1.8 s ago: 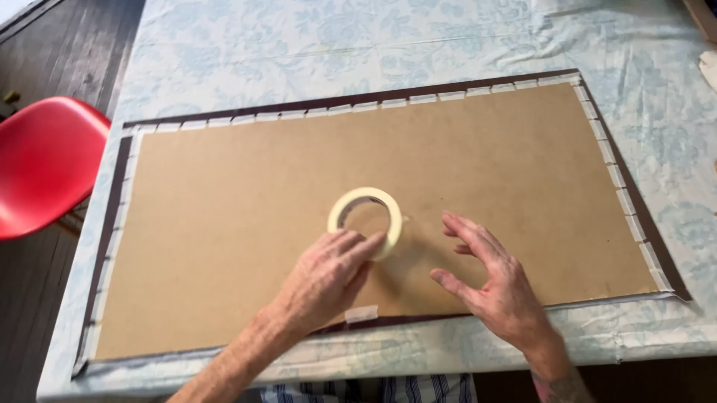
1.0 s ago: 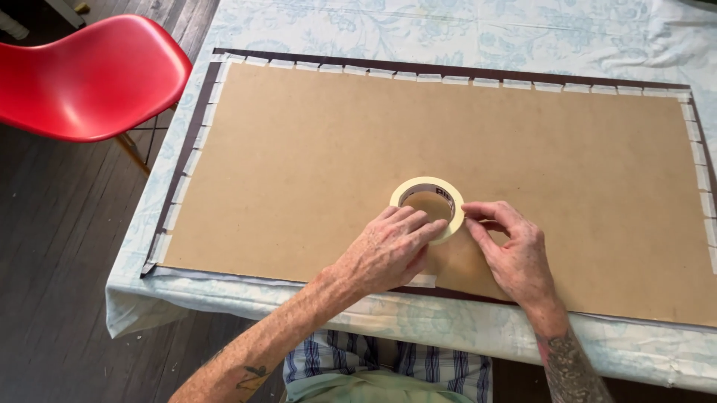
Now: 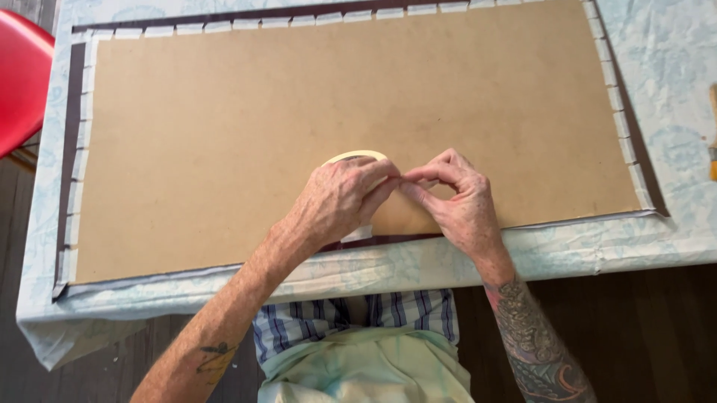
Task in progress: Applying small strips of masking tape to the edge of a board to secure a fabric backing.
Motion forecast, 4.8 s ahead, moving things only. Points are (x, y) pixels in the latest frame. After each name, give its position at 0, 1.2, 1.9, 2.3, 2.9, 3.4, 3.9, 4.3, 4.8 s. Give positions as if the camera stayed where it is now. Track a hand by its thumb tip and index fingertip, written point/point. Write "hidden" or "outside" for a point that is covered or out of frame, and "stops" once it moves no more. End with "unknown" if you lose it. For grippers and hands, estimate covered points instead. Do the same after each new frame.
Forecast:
roll of masking tape: (355, 170) (322, 137) stops
strip of masking tape: hidden (477, 204) (400, 255) (394, 230) (390, 234) (389, 234) (388, 234) (389, 235) (394, 234)
left hand: (396, 183)/(397, 180) (405, 215)/(399, 170) (391, 260)/(393, 258) (382, 229)/(380, 227) (382, 232)/(381, 233) (381, 232)/(379, 235) (379, 232)/(377, 234) (380, 236)/(377, 234) (374, 236)/(376, 234)
right hand: (398, 187)/(403, 173) (483, 225)/(473, 189) (406, 263)/(407, 248) (400, 235)/(398, 213) (403, 236)/(405, 210) (402, 238)/(403, 213) (403, 238)/(402, 213) (404, 239)/(403, 216) (420, 231)/(408, 215)

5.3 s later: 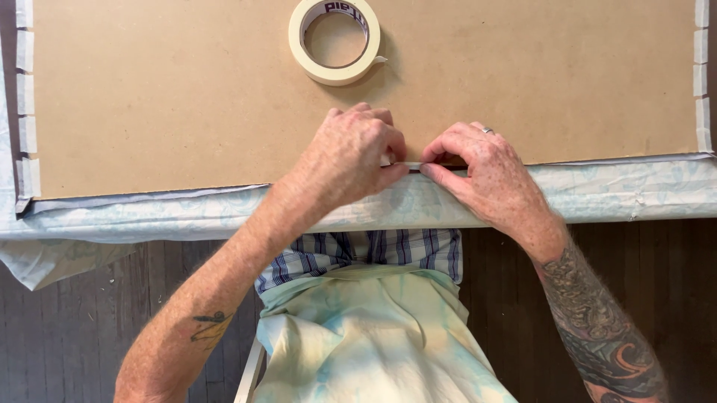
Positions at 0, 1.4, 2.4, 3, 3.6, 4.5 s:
left hand: (400, 169)/(393, 171) (394, 166)/(391, 164) (399, 156)/(393, 154) (394, 153)/(384, 157) (390, 153)/(383, 157) (388, 152)/(383, 151)
right hand: (424, 170)/(424, 164) (419, 178)/(425, 164) (421, 163)/(431, 164) (409, 157)/(435, 167) (411, 171)/(446, 177) (413, 166)/(434, 170)

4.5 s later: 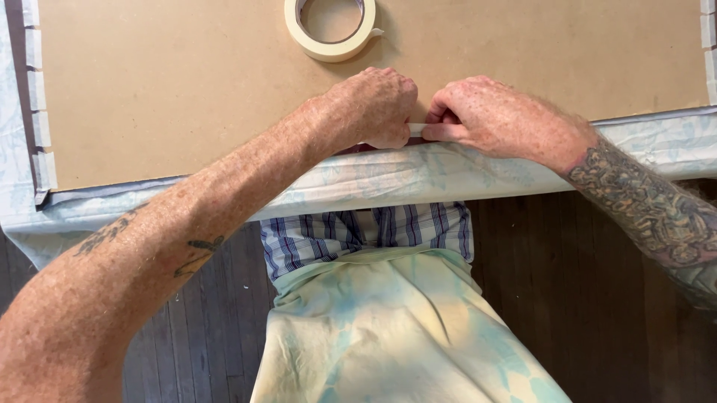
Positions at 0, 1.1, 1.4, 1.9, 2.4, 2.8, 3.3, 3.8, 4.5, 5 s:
left hand: (392, 125)/(387, 125) (408, 140)/(404, 122) (410, 139)/(406, 120) (395, 140)/(392, 133) (394, 149)/(375, 116) (395, 146)/(377, 116) (397, 144)/(380, 99) (364, 152)/(359, 131) (362, 134)/(360, 135) (364, 133)/(359, 134)
right hand: (418, 135)/(439, 139) (419, 134)/(449, 145) (413, 137)/(441, 145) (425, 143)/(442, 126) (437, 132)/(458, 121) (405, 137)/(447, 114) (422, 132)/(456, 113) (426, 129)/(437, 119) (426, 125)/(420, 121) (376, 136)/(377, 127)

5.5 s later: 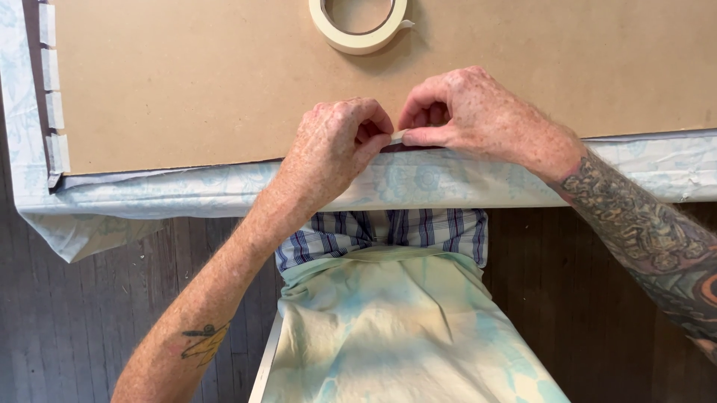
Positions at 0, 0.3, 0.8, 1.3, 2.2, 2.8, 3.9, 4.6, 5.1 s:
left hand: (384, 138)/(384, 138) (388, 140)/(373, 144) (387, 137)/(373, 144) (386, 132)/(372, 137) (373, 136)/(369, 126) (384, 153)/(351, 141) (413, 197)/(396, 142) (422, 198)/(400, 143) (430, 201)/(416, 138)
right hand: (401, 139)/(404, 137) (395, 139)/(413, 139) (403, 137)/(415, 138) (400, 133)/(420, 130) (403, 140)/(422, 142) (416, 141)/(433, 121) (414, 132)/(431, 137) (419, 140)/(438, 147) (447, 129)/(460, 139)

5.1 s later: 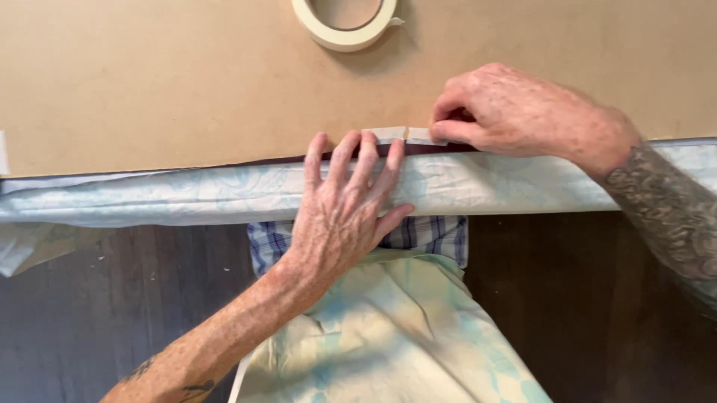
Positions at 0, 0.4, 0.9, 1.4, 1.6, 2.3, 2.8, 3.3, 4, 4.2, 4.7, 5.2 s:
roll of masking tape: (344, 13) (344, 13) (344, 13) (344, 13) (344, 13) (344, 13) (344, 13) outside (362, 7) (363, 10) (351, 2) outside
strip of masking tape: hidden hidden hidden hidden hidden hidden hidden hidden (428, 57) (434, 53) (450, 38) (417, 115)
left hand: (411, 205)/(398, 140) (418, 211)/(403, 139) (419, 210)/(404, 138) (399, 209)/(376, 146) (383, 207)/(358, 166) (344, 213)/(324, 197) (372, 206)/(361, 174) (346, 56)/(362, 7) (407, 58)/(413, 30) (408, 67)/(424, 34) (428, 32)/(427, 30) (402, 38)/outside
right hand: (429, 131)/(442, 141) (402, 119)/(415, 128) (446, 132)/(455, 141) (370, 129)/(389, 135) (381, 135)/(400, 138) (363, 129)/(378, 131) (357, 132)/(373, 139) (375, 53)/outside (447, 68)/(456, 28) (446, 55)/(446, 22) (433, 35)/(441, 19) (410, 135)/(408, 106)

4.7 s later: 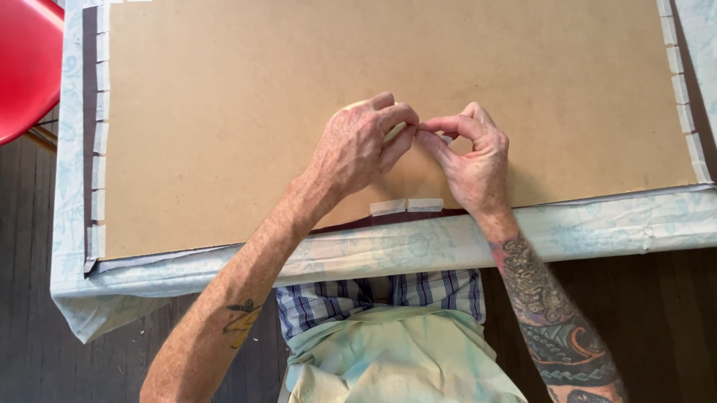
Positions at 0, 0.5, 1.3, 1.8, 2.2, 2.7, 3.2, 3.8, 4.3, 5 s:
roll of masking tape: (356, 118) (366, 106) (346, 131) stops
strip of masking tape: (431, 133) (409, 193) (353, 228) (358, 218) (355, 218) (351, 220) (353, 220) (352, 220) (356, 217) (350, 222)
left hand: (415, 130)/(414, 129) (400, 130)/(408, 105) (358, 240)/(353, 215) (351, 218)/(356, 212) (349, 214)/(350, 219) (344, 218)/(344, 191) (346, 218)/(346, 193) (352, 219)/(347, 194) (332, 222)/(348, 195) (327, 226)/(339, 208)
right hand: (418, 133)/(422, 122) (406, 207)/(401, 188) (355, 235)/(356, 212) (359, 217)/(360, 213) (357, 216)/(367, 194) (358, 217)/(366, 191) (359, 220)/(366, 192) (353, 224)/(359, 197) (377, 206)/(363, 197) (358, 225)/(356, 217)

